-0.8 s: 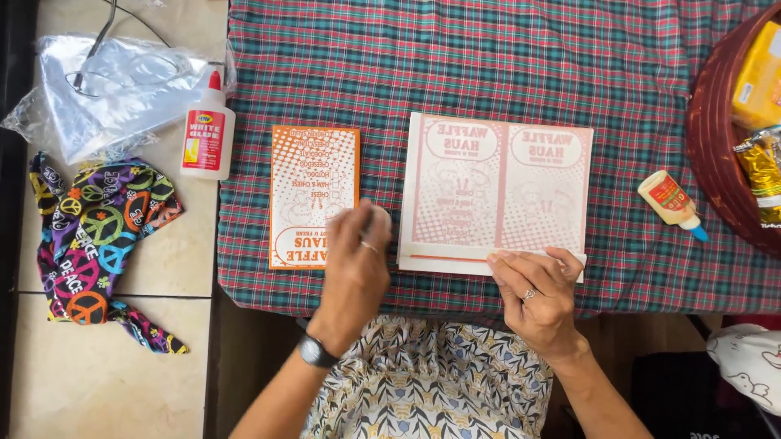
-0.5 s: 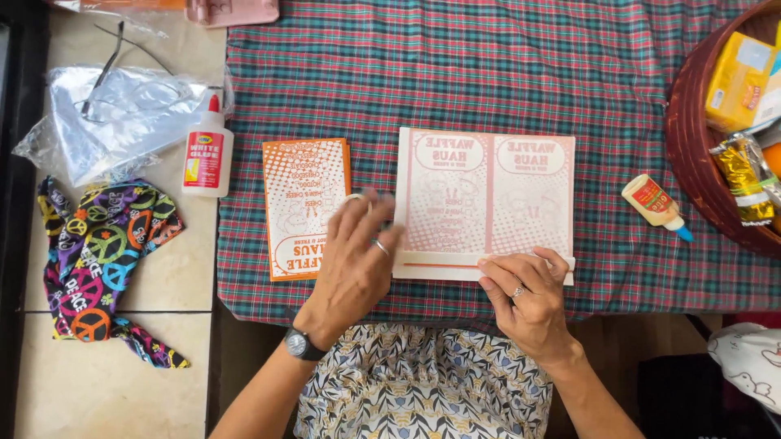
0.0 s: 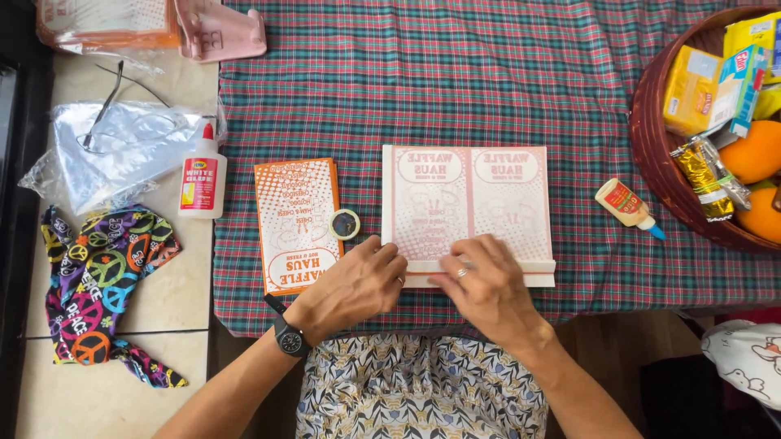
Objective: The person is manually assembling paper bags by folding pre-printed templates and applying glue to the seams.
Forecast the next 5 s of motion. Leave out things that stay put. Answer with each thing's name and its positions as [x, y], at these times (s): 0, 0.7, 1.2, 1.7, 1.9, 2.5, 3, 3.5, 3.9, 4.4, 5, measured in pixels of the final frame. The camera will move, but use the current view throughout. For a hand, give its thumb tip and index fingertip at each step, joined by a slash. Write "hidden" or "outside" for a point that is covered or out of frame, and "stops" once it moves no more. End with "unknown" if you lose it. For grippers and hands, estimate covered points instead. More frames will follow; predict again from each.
Waffle Haus printed paper bag sheet: [469, 211] [445, 211] [452, 200] [453, 200] [454, 199] [452, 197] stops
left hand: [386, 274]/[380, 285] [409, 265]/[421, 261] [457, 279]/[459, 268] [506, 285]/[487, 273] [506, 274]/[490, 271] [499, 263]/[488, 262] [498, 261]/[487, 258] [494, 258]/[488, 254] [477, 271]/[465, 259] [416, 268]/[399, 269] [411, 267]/[393, 273]
right hand: [434, 274]/[446, 269] [490, 260]/[480, 262] [518, 276]/[517, 271] [516, 271]/[517, 272] [518, 275]/[518, 268] [525, 260]/[529, 268] [520, 259]/[530, 273] [530, 277]/[517, 278] [514, 289]/[508, 272] [481, 299]/[482, 267] [477, 294]/[480, 266]

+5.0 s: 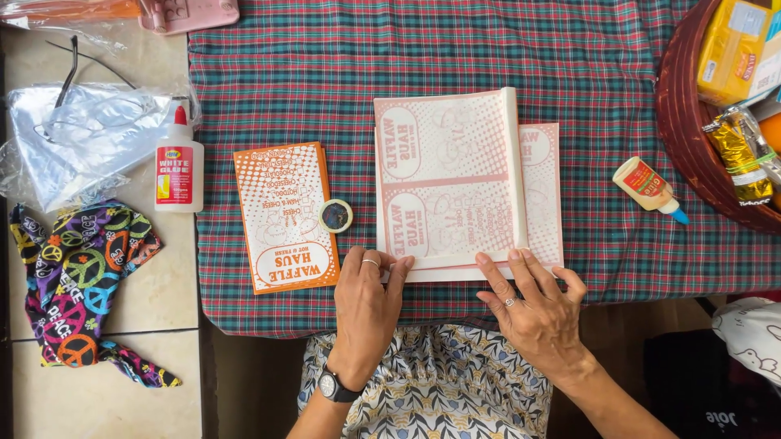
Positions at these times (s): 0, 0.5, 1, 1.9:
left hand: [407, 261]/[388, 268] [406, 262]/[389, 271] [400, 281]/[416, 263] [377, 263]/[386, 258]
right hand: [479, 288]/[482, 259] [482, 286]/[483, 260] [483, 286]/[485, 258] [484, 290]/[470, 269]

